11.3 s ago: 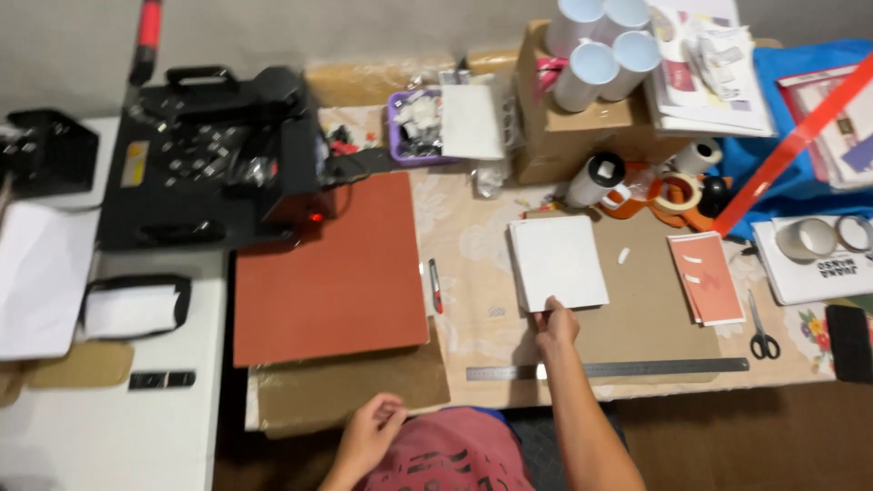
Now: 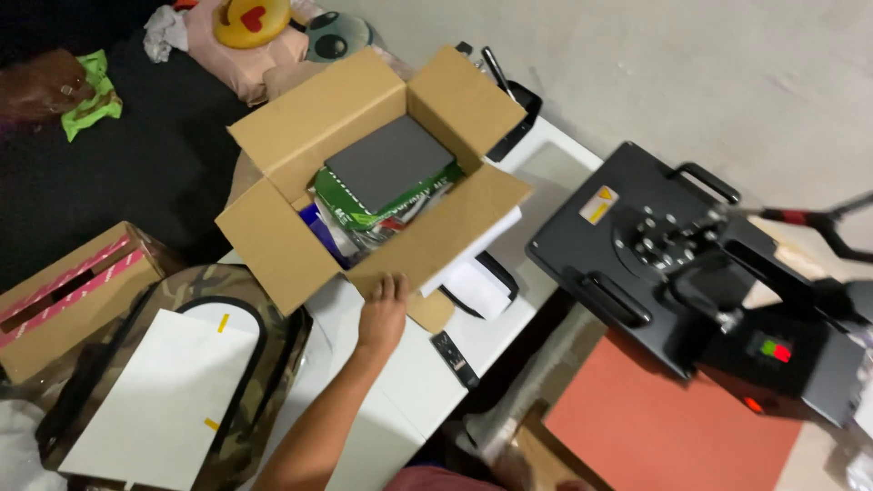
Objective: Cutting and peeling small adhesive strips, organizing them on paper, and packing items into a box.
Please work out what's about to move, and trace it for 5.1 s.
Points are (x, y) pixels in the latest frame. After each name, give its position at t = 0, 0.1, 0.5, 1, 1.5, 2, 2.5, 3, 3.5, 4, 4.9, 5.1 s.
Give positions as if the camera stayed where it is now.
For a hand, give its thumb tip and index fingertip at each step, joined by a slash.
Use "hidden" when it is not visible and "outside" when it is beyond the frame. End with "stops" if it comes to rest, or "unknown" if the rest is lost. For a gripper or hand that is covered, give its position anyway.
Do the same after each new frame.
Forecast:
green package with gray pad on top: (387, 172) (387, 172) (386, 170) (387, 166) (386, 167) (381, 148) (390, 168) (385, 174) stops
bunch of tan cardboard strips: hidden hidden hidden hidden hidden hidden hidden hidden hidden (451, 159) outside outside
left hand: (397, 293)/(399, 274) (421, 324)/(404, 285) (370, 222)/(336, 235) (369, 199)/(352, 221) (360, 191)/(351, 204) (358, 149)/(345, 164) (360, 187)/(336, 193) (348, 216)/(329, 203) (362, 247)/(356, 233) (396, 237)/(395, 253) (687, 490)/(689, 432) outside

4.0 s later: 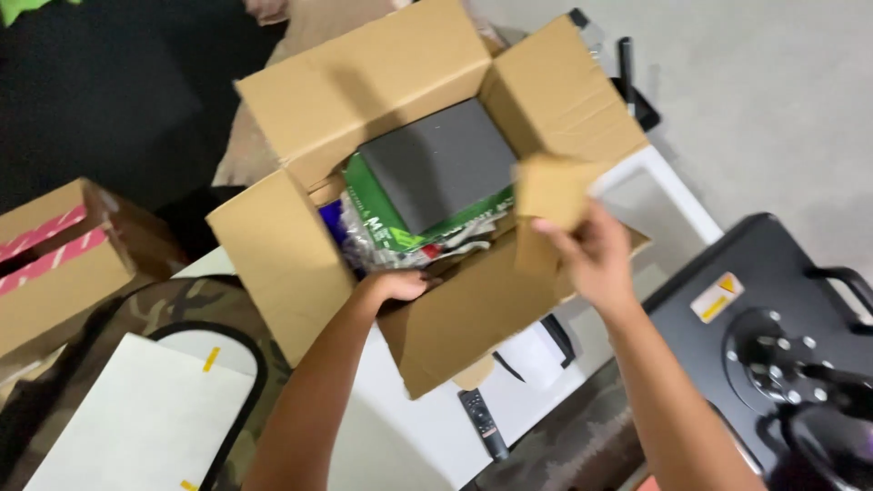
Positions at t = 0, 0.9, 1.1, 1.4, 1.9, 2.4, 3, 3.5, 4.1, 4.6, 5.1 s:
large open cardboard box: (426, 198) (426, 198) (426, 198) (426, 198) (420, 212) (401, 181) (468, 235) stops
bunch of tan cardboard strips: (550, 211) outside outside outside outside outside outside outside outside outside outside
left hand: (441, 274)/(432, 283) outside outside outside (436, 327)/(422, 295) (447, 296)/(394, 259) outside outside outside outside outside
right hand: (544, 228)/(558, 198) outside outside outside outside outside outside outside outside outside outside

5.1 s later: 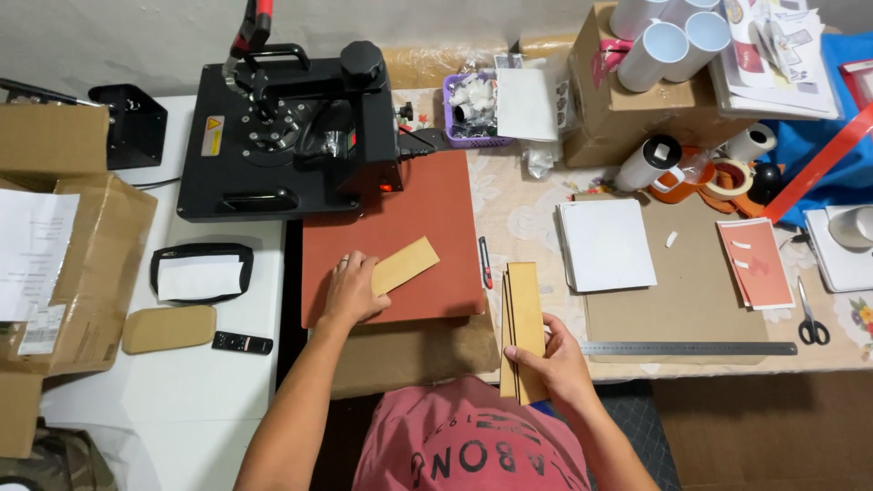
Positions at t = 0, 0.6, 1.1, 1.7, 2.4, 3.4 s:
tan cardboard strip: (398, 269) (437, 244) (448, 241) (430, 232) stops
tan cardboard strip: hidden hidden hidden (446, 290) (461, 284) (392, 300)
bunch of tan cardboard strips: (522, 331) (491, 335) (496, 338) (399, 291) (402, 288) (339, 308)
left hand: (384, 298)/(377, 259) (453, 267)/(419, 240) (461, 266)/(435, 235) (398, 289)/(404, 278) (400, 292)/(394, 273) (356, 314)/(347, 293)
right hand: (509, 350)/(525, 315) (476, 345)/(499, 323) (478, 346)/(503, 326) (431, 299)/(441, 282) (464, 287)/(462, 288) (456, 278)/(478, 269)

